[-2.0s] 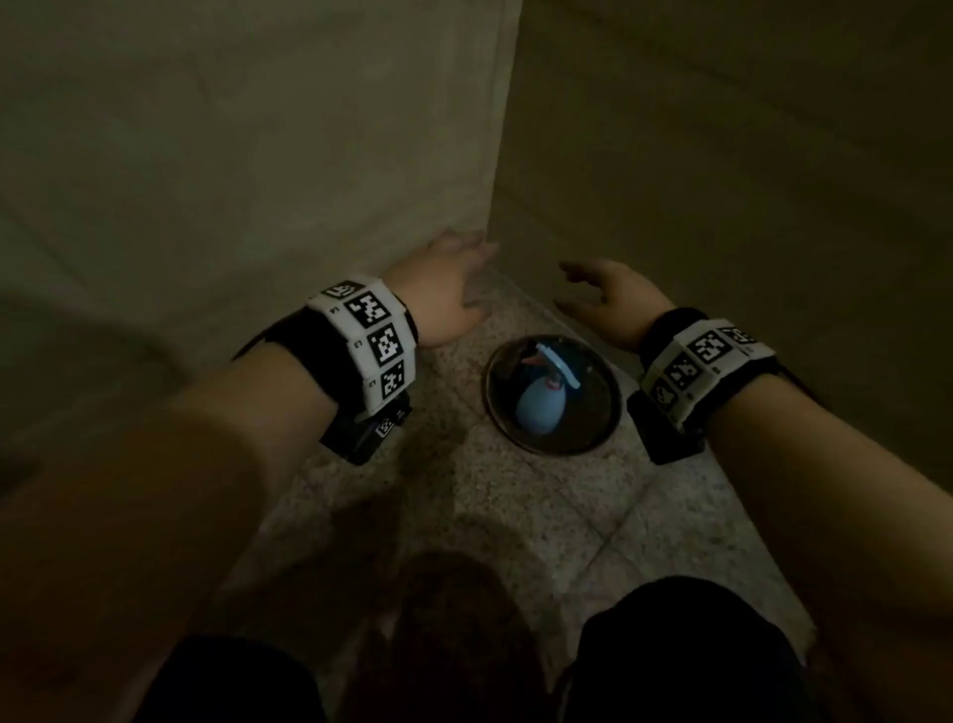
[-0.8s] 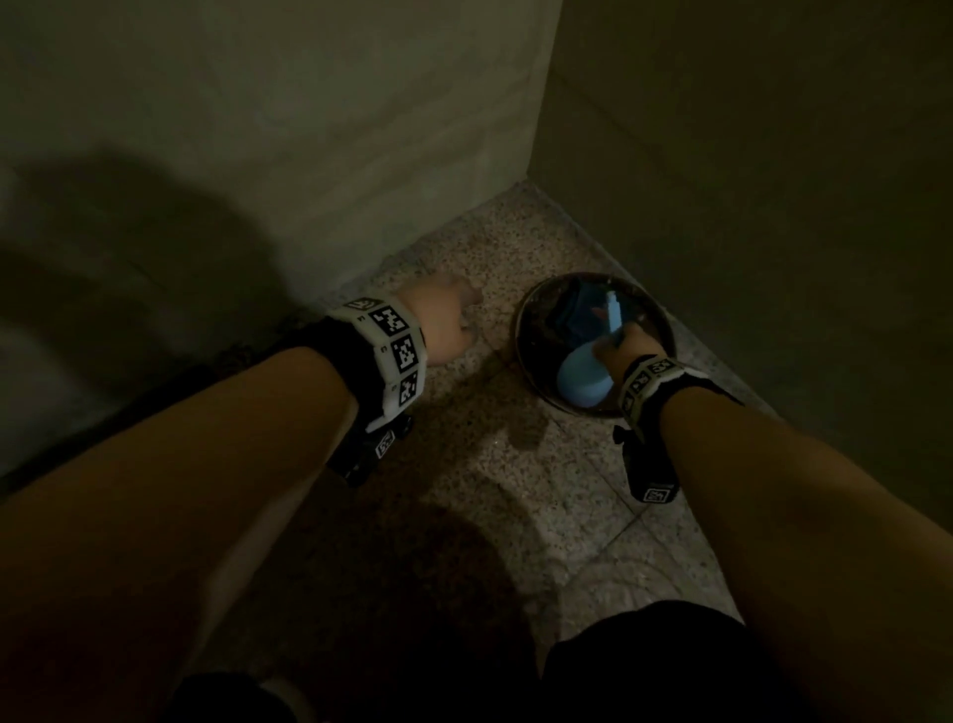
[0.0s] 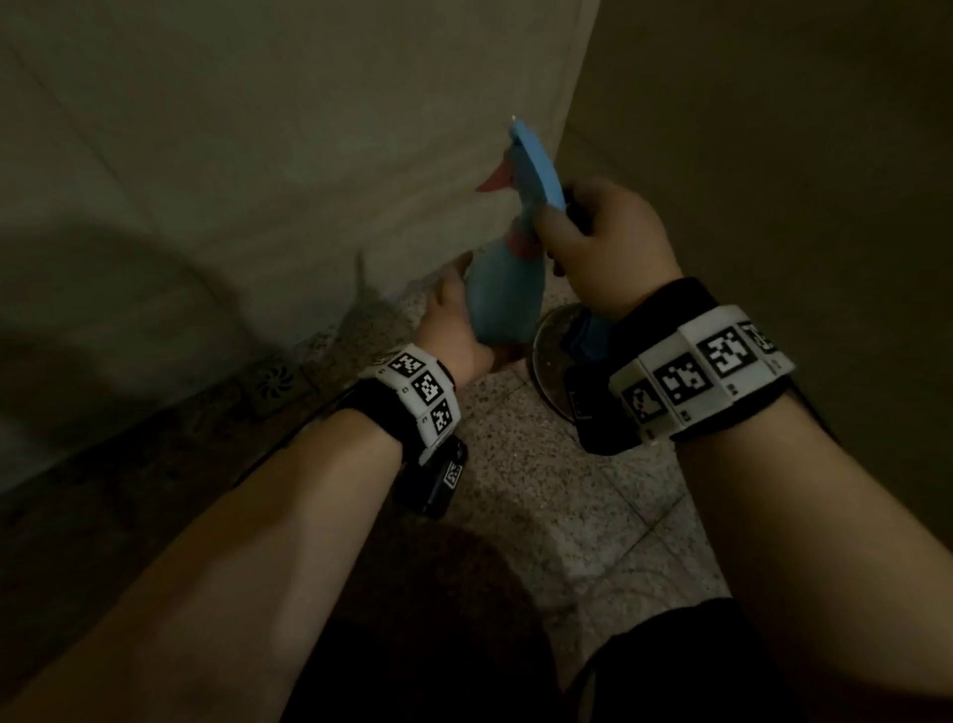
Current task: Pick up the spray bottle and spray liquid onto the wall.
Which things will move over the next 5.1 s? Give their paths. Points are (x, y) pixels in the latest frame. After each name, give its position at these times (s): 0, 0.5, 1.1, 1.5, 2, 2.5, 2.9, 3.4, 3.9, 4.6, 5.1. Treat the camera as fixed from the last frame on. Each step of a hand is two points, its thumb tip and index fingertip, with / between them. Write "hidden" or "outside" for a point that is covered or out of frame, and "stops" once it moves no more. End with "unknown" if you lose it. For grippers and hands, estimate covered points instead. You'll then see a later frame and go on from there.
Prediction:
blue spray bottle with pink trigger: (514, 261) (481, 323) (461, 220) outside hidden hidden hidden hidden hidden hidden hidden
left hand: (526, 347)/(458, 255) (488, 387)/(461, 302) (489, 316)/(448, 204) (466, 37)/(393, 14) unknown
right hand: (529, 205)/(534, 200) (448, 297)/(485, 232) (402, 169)/(448, 77) outside unknown

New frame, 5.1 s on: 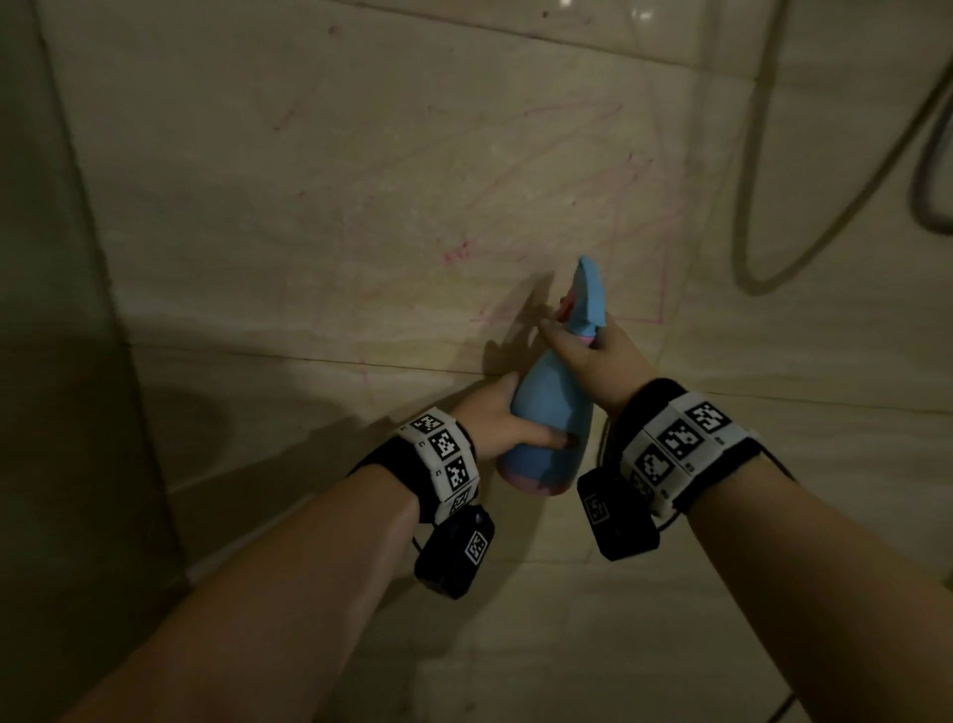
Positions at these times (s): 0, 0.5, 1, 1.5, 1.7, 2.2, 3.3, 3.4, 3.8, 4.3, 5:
blue spray bottle with pink trigger: (555, 394) (648, 398) (631, 315) (631, 212) (623, 217) (476, 212) (337, 385) (338, 404) (371, 486) (424, 490) (464, 488)
left hand: (580, 438)/(547, 386) (689, 442)/(633, 391) (676, 361)/(606, 318) (673, 258)/(617, 222) (666, 260)/(621, 226) (500, 262)/(483, 231) (373, 430)/(362, 385) (374, 453)/(362, 404) (397, 535)/(392, 488) (438, 537)/(422, 485) (482, 538)/(462, 478)
right hand: (538, 319)/(552, 322) (638, 323)/(640, 325) (619, 232)/(630, 232) (625, 104)/(626, 134) (614, 109)/(630, 123) (439, 96)/(470, 106) (287, 311)/(323, 312) (286, 328)/(324, 327) (336, 417)/(373, 400) (396, 423)/(426, 411) (442, 416)/(468, 408)

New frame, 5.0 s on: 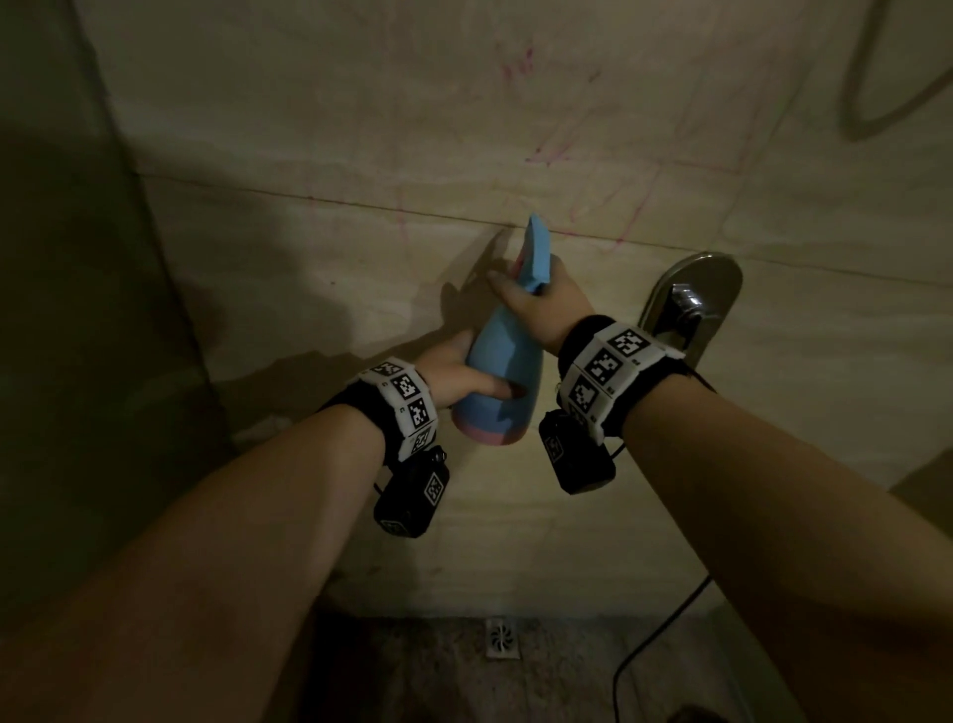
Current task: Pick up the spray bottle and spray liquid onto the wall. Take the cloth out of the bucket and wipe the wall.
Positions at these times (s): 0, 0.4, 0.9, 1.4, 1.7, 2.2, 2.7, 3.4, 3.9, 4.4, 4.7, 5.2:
blue spray bottle with pink trigger: (508, 346) (575, 365) (759, 422) (914, 520) (875, 585) (797, 649) (742, 664) (665, 674) (639, 693) (633, 695) stops
left hand: (530, 390)/(501, 340) (583, 411)/(560, 365) (766, 471)/(727, 407) (905, 551)/(847, 492) (869, 619)/(817, 555) (790, 676)/(761, 624) (736, 685)/(716, 643) (664, 684)/(650, 654) (631, 699)/(626, 672) (623, 707)/(621, 698) (620, 709)/(622, 692) (611, 702)/(610, 693)
right hand: (489, 268)/(513, 265) (571, 277)/(595, 288) (817, 335)/(806, 344) outside (921, 526)/(925, 550) (824, 603)/(814, 611) (763, 629)/(754, 633) (682, 651)/(675, 643) (650, 680)/(648, 671) (636, 683)/(638, 675) stops

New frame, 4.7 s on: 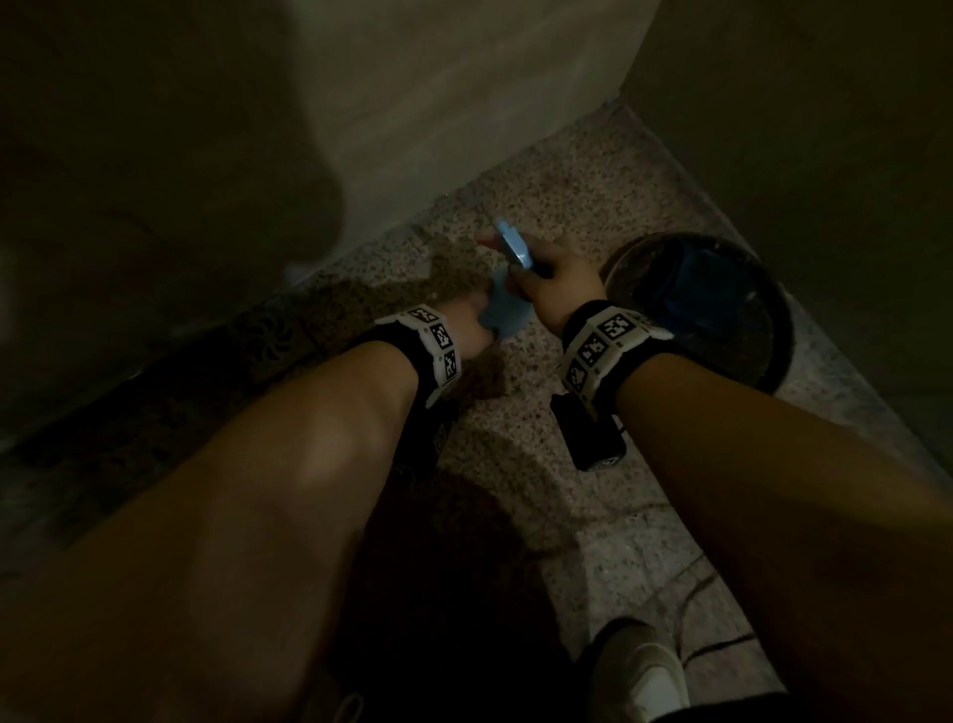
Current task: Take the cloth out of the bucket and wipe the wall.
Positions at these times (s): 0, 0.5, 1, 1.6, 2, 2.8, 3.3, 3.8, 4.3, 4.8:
dark teal cloth: (700, 291) (700, 291) (700, 291) (700, 291) (716, 280) (699, 278) (712, 278) (706, 277) (711, 282) (765, 308)
left hand: (497, 324)/(498, 293) (479, 322)/(479, 308) (590, 319)/(581, 320) (654, 314)/(643, 299) (650, 319)/(640, 309) (623, 321)/(618, 325) (631, 318)/(623, 316) (644, 312)/(637, 311) (653, 310)/(639, 294) (718, 309)/(684, 284)
right hand: (510, 267)/(513, 246) (513, 260)/(513, 239) (670, 310)/(666, 295) (706, 331)/(728, 309) (706, 325)/(734, 316) (678, 308)/(686, 284) (683, 309)/(697, 294) (713, 308)/(721, 313) (700, 287)/(725, 291) (760, 304)/(774, 278)

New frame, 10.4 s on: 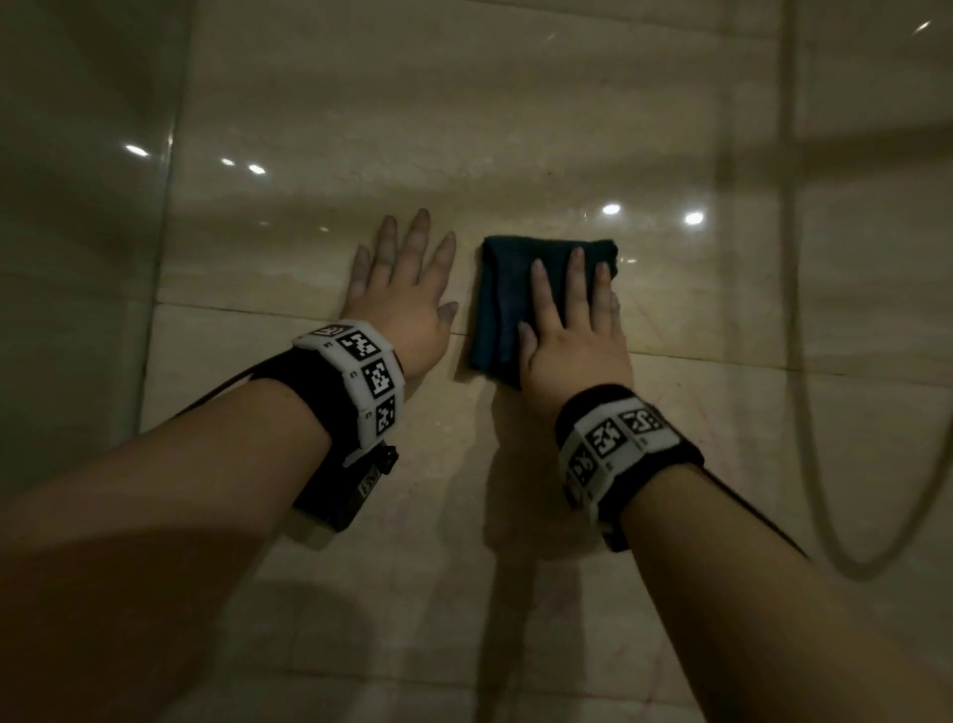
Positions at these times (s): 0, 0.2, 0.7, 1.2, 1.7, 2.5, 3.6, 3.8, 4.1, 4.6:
dark teal cloth: (543, 307) (574, 245) (557, 317) (567, 231) (577, 343) (639, 382) (727, 418) (720, 397) (730, 421) (727, 467)
left hand: (453, 294)/(447, 225) (462, 291)/(452, 223) (442, 285)/(443, 214) (433, 282)/(442, 214) (467, 287)/(474, 219) (529, 327)/(549, 258) (596, 365)/(607, 301) (591, 364)/(607, 304) (598, 372)/(605, 309) (587, 385)/(610, 325)
right hand: (520, 317)/(539, 257) (548, 258)/(568, 198) (518, 338)/(532, 273) (525, 233)/(555, 174) (540, 353)/(560, 287) (600, 388)/(627, 326) (684, 429)/(705, 361) (679, 407)/(696, 339) (693, 441)/(701, 373) (680, 480)/(705, 412)

